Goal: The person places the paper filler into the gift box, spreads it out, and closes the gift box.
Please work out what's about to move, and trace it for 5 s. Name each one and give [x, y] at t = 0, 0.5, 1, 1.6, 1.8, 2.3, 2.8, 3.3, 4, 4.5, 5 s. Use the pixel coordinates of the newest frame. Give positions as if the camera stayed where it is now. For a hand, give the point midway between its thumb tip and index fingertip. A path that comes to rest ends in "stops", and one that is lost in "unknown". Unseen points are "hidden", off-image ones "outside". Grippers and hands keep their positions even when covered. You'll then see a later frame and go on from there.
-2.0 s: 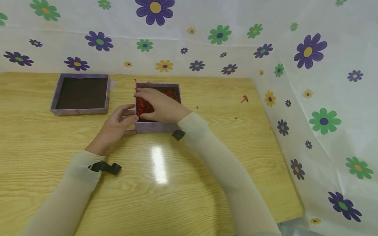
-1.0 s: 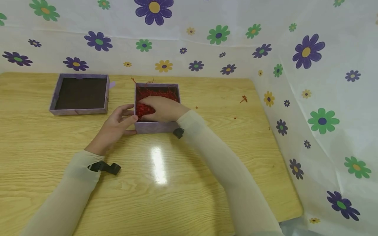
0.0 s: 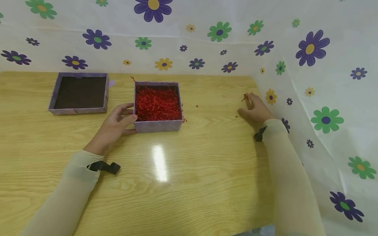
red paper strand: [245, 98] [237, 107] [228, 117] [196, 108] [185, 107] hidden hidden hidden [185, 97] hidden hidden
right hand: [241, 102] [235, 113] [228, 116] [195, 108] [187, 108] [182, 109] [183, 108] [182, 107] [185, 94] [161, 100] [162, 107]

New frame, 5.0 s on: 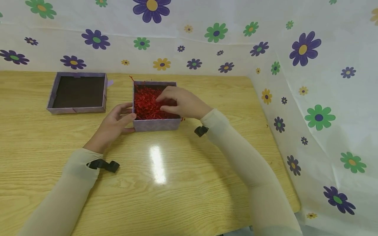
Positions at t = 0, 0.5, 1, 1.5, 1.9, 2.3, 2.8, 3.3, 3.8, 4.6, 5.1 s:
small red paper scrap: [183, 119] [183, 119] [183, 119] [183, 119] [183, 119] [182, 120] [184, 112] [174, 107] hidden hidden hidden
right hand: [160, 106] [163, 114] [152, 112] [164, 105] [185, 112] [184, 123] [183, 117] [175, 108] [183, 97] [179, 99] [179, 99]

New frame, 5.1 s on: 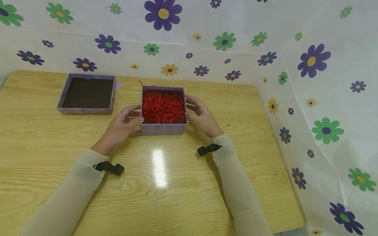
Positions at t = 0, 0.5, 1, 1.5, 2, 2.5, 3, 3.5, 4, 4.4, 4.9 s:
purple gift box lid with ribbon: [87, 94] [87, 94] [87, 94] [89, 95] [93, 91] [105, 78] [146, 74] [163, 77] [166, 68] [169, 67] [168, 75]
left hand: [145, 111] [121, 96] [59, 91] [69, 99] [76, 96] [86, 86] [123, 84] [141, 87] [145, 84] [146, 86] [138, 85]
right hand: [185, 104] [186, 104] [186, 104] [186, 104] [187, 105] [192, 103] [193, 87] [189, 86] [193, 83] [198, 84] [191, 90]

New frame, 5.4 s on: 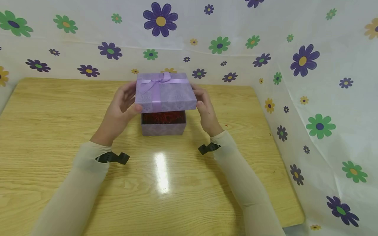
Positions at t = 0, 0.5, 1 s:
purple gift box lid with ribbon: [165, 91] [164, 98] [165, 102]
left hand: [142, 93] [144, 104] [148, 108]
right hand: [194, 97] [188, 103] [187, 108]

